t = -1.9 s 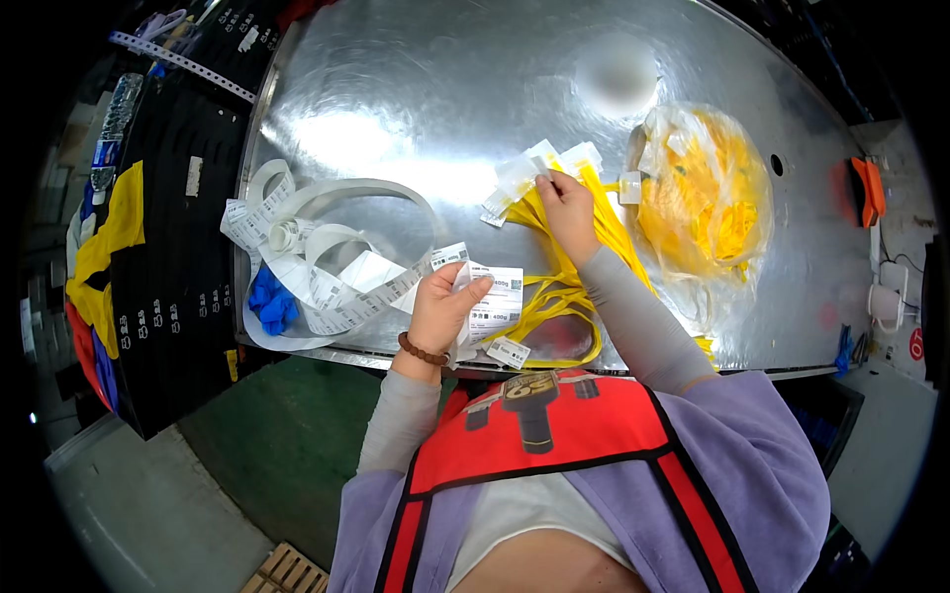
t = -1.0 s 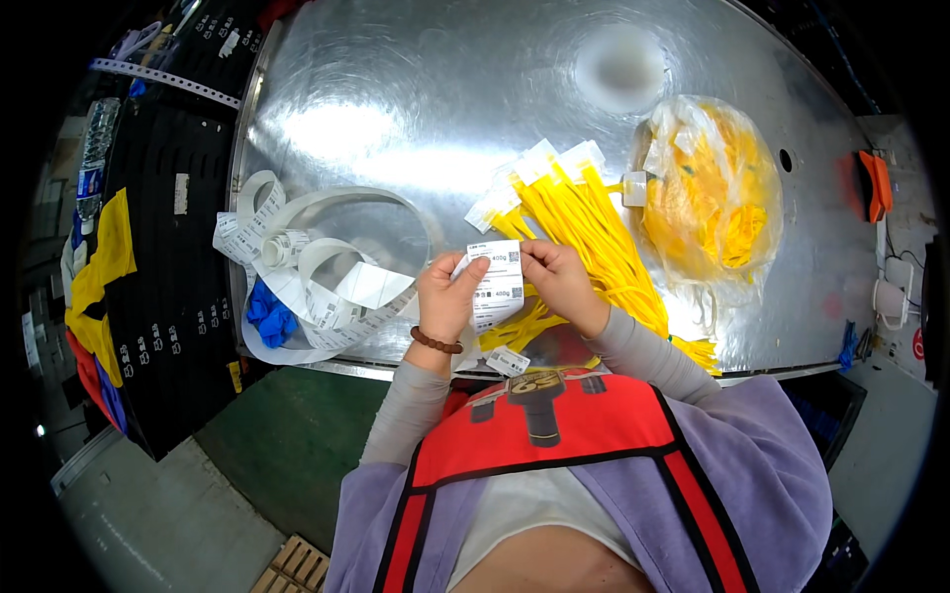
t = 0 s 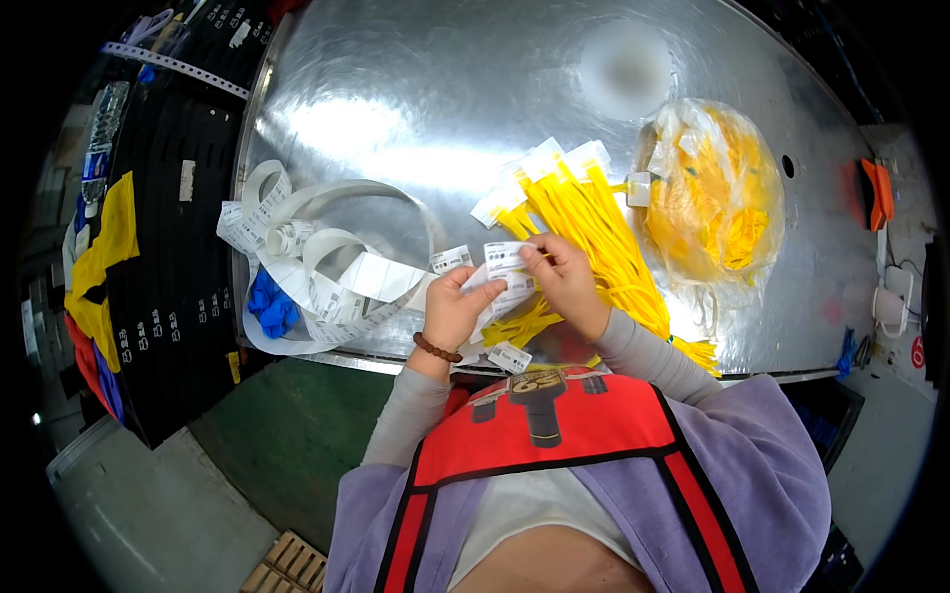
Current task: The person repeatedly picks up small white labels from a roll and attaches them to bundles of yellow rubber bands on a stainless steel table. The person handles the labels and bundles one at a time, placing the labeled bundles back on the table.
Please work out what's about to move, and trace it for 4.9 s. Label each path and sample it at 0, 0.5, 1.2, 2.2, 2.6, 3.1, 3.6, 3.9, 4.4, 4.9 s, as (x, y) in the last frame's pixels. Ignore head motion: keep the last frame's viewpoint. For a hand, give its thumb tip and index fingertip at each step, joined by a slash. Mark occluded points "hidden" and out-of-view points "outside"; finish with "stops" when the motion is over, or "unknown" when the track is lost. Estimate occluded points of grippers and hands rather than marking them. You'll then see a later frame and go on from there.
long strip of white printed labels: (349, 301) (350, 295) (357, 312) (366, 304) (366, 304) (360, 311) (336, 308) (328, 308) (332, 300) (325, 319)
yellow band with white tag: (522, 256) (468, 264) hidden hidden hidden hidden hidden hidden hidden hidden
yellow band with white tag: hidden hidden (535, 206) (513, 254) (513, 254) (502, 257) (469, 305) (467, 290) (497, 241) (452, 284)
left hand: (499, 284)/(497, 279) (345, 332)/(341, 322) (474, 279)/(475, 268) (479, 259)/(476, 254) (480, 260)/(479, 254) (475, 274)/(471, 272) (379, 332)/(380, 321) (381, 313)/(382, 303) (349, 334)/(348, 323) (396, 332)/(403, 318)
right hand: (525, 252)/(526, 253) (491, 257)/(494, 242) (532, 217)/(524, 215) (512, 262)/(504, 255) (513, 263)/(505, 255) (506, 257)/(507, 258) (475, 337)/(479, 326) (471, 294)/(471, 289) (495, 256)/(497, 261) (466, 317)/(454, 302)

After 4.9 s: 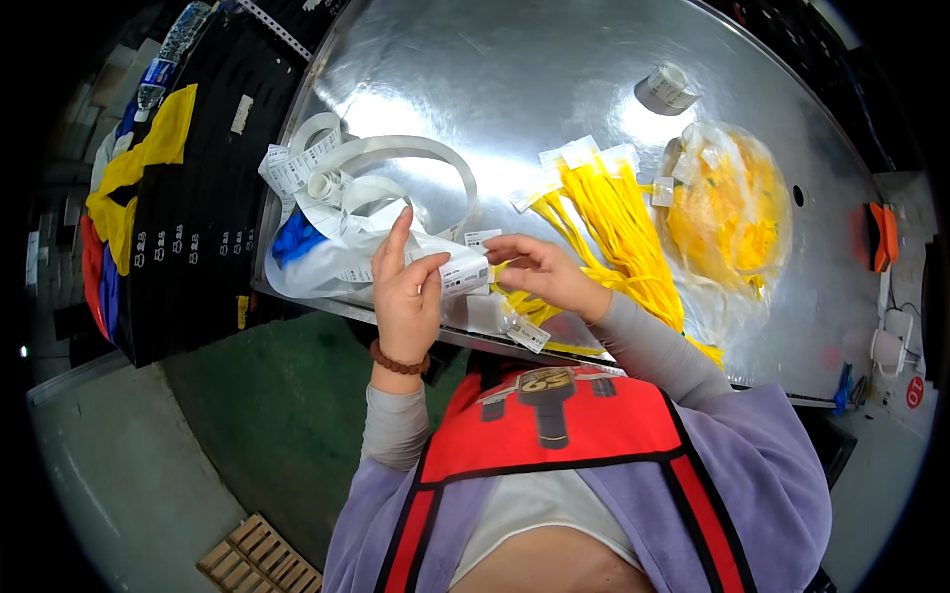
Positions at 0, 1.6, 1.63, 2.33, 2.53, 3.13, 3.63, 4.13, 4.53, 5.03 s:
long strip of white printed labels: (364, 249) (406, 257) (407, 257) (404, 257) (405, 253) (393, 221) (390, 235) (413, 233) stops
yellow band with white tag: hidden (560, 221) (560, 221) (555, 228) (555, 227) (506, 244) hidden hidden hidden hidden
yellow band with white tag: hidden hidden hidden hidden hidden hidden (543, 181) (557, 210) (549, 221) (546, 220)
left hand: (433, 271)/(444, 257) (530, 230)/(535, 232) (530, 230)/(535, 232) (526, 230)/(526, 231) (525, 230)/(526, 231) (455, 249)/(455, 242) (494, 232)/(484, 207) (528, 234)/(526, 228) (526, 223)/(525, 223) (527, 222)/(525, 224)
right hand: (501, 272)/(490, 259) (560, 228)/(549, 227) (560, 229)/(549, 228) (553, 238)/(541, 234) (557, 234)/(545, 236) (537, 249)/(540, 240) (549, 182)/(552, 177) (560, 213)/(550, 212) (551, 226)/(542, 220) (551, 226)/(541, 218)

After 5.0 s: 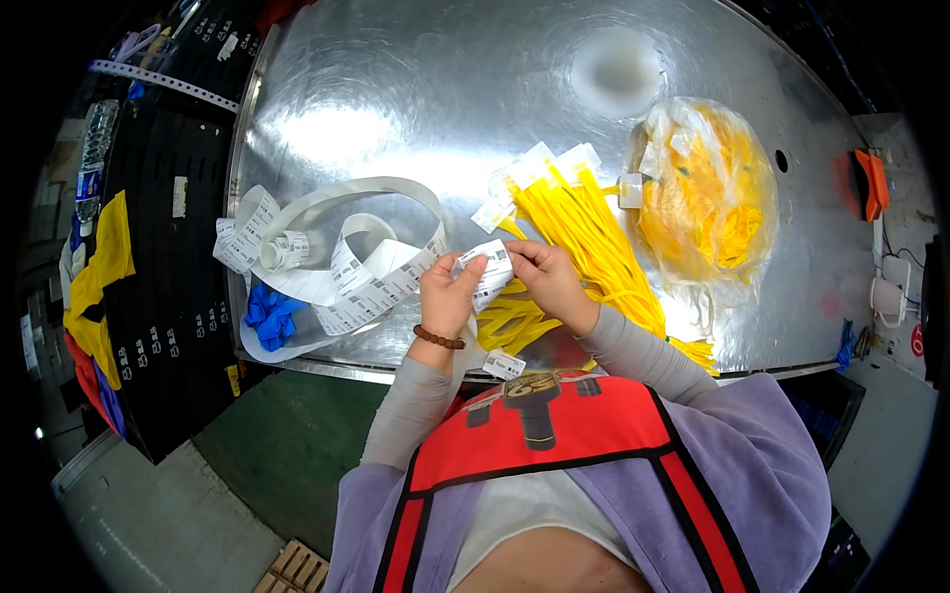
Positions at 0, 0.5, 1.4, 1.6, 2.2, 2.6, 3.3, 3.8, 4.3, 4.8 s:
long strip of white printed labels: (364, 302) (364, 304) (347, 274) (310, 256) (340, 282) (359, 294) (357, 291) (359, 294) (335, 302) (338, 305)
yellow band with white tag: (503, 251) (502, 250) (470, 291) (470, 291) hidden hidden hidden hidden hidden hidden
yellow band with white tag: hidden hidden hidden hidden (517, 222) (511, 244) (507, 248) (500, 255) (471, 293) hidden
left hand: (481, 260)/(481, 260) (480, 258)/(478, 256) (321, 291)/(317, 287) (243, 311)/(236, 306) (472, 275)/(469, 265) (481, 258)/(481, 254) (480, 254)/(477, 251) (482, 264)/(477, 256) (407, 295)/(409, 288) (418, 295)/(415, 253)
right hand: (508, 259)/(497, 250) (509, 256)/(496, 252) (478, 341)/(473, 327) (500, 241)/(504, 227) (520, 231)/(520, 220) (514, 253)/(504, 248) (509, 258)/(502, 249) (502, 258)/(501, 252) (492, 316)/(488, 287) (464, 290)/(457, 291)

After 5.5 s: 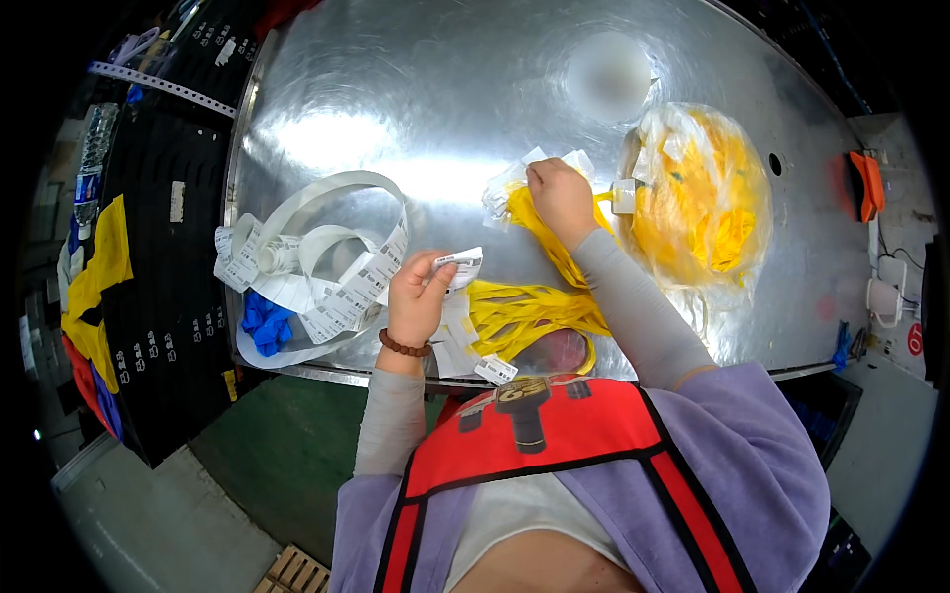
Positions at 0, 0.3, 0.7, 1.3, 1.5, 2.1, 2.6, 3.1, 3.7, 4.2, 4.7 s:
long strip of white printed labels: (353, 299) (360, 290) (379, 303) (375, 307) (375, 307) (363, 291) (362, 297) (362, 296) (378, 298) (373, 309) (375, 307)
yellow band with white tag: (528, 172) (554, 194) (530, 243) (524, 245) (524, 245) (527, 224) (512, 340) stops
yellow band with white tag: hidden hidden hidden hidden hidden hidden hidden (509, 178) (511, 237) (506, 250) (508, 250)
left hand: (452, 267)/(453, 262) (479, 265)/(481, 260) (501, 258)/(506, 255) (495, 256)/(501, 253) (495, 256)/(500, 253) (466, 278)/(465, 267) (458, 262)/(455, 265) (472, 261)/(471, 255) (490, 262)/(493, 244) (480, 261)/(480, 253) (484, 261)/(485, 254)
right hand: (533, 178)/(536, 169) (558, 201)/(557, 196) (531, 251)/(521, 247) (525, 257)/(514, 250) (525, 259)/(514, 251) (523, 240)/(529, 237) (515, 188)/(532, 185) (509, 174)/(518, 172) (516, 246)/(515, 239) (513, 253)/(507, 250) (512, 255)/(507, 249)

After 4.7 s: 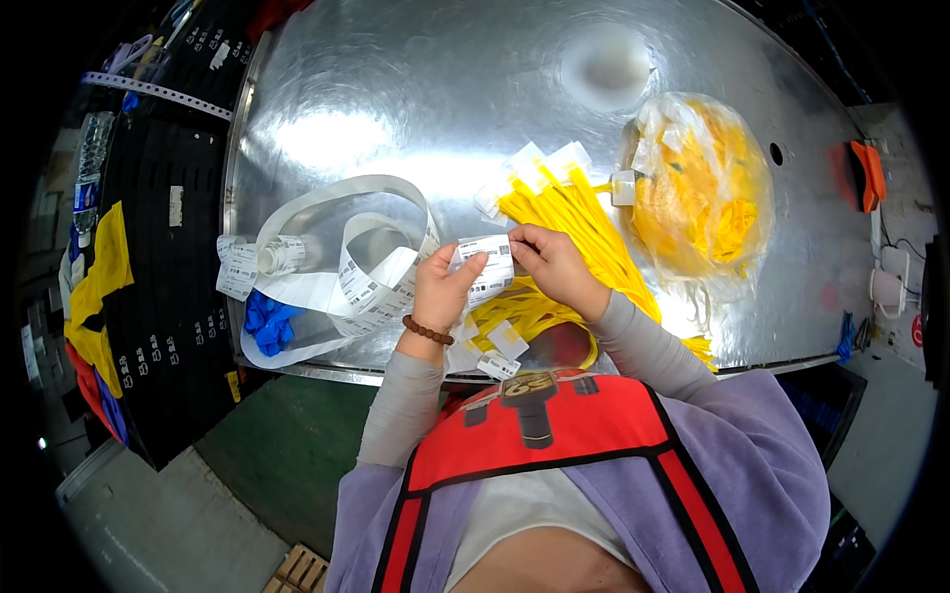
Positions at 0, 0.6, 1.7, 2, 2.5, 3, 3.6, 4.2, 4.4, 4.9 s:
long strip of white printed labels: (374, 305) (373, 304) (369, 302) (369, 294) (378, 294) (380, 296) (379, 295) (376, 292) (342, 288) (362, 296)
yellow band with white tag: hidden hidden (533, 166) (529, 163) (506, 222) (502, 238) (500, 236) (492, 232) (508, 205) hidden
left hand: (483, 257)/(484, 249) (484, 254)/(482, 246) (459, 252)/(458, 244) (472, 249)/(471, 243) (472, 245)/(476, 243) (473, 242)/(473, 242) (472, 240)/(469, 240) (480, 255)/(476, 249) (439, 278)/(434, 267) (445, 270)/(440, 265)
right hand: (511, 250)/(507, 244) (510, 253)/(511, 248) (538, 176)/(540, 169) (527, 174)/(523, 170) (507, 229)/(501, 225) (502, 249)/(494, 239) (500, 252)/(494, 240) (498, 230)/(499, 230) (511, 217)/(512, 212) (507, 207)/(517, 191)

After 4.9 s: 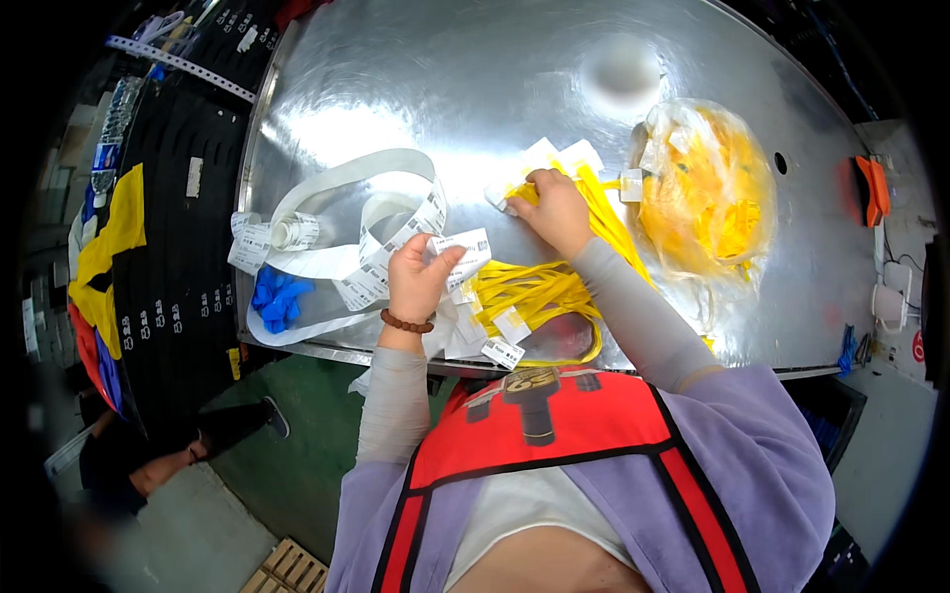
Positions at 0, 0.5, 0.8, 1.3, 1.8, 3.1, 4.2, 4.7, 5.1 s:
long strip of white printed labels: (374, 271) (379, 269) (379, 270) (396, 275) (394, 274) (395, 276) (363, 275) (375, 266) (389, 265)
yellow band with white tag: hidden hidden (546, 149) (528, 224) (521, 229) (515, 236) hidden hidden hidden
yellow band with white tag: hidden hidden hidden hidden hidden hidden hidden (501, 191) (527, 206)
left hand: (458, 251)/(453, 247) (471, 239)/(467, 239) (475, 237)/(474, 234) (510, 247)/(507, 243) (500, 240)/(497, 237) (496, 245)/(496, 245) (448, 237)/(438, 237) (471, 235)/(469, 234) (494, 233)/(494, 223)
right hand: (520, 197)/(531, 183) (515, 179)/(527, 171) (542, 167)/(541, 162) (529, 234)/(521, 230) (524, 240)/(516, 233) (522, 245)/(515, 232) (504, 197)/(507, 186) (506, 198)/(506, 191) (530, 210)/(523, 207)

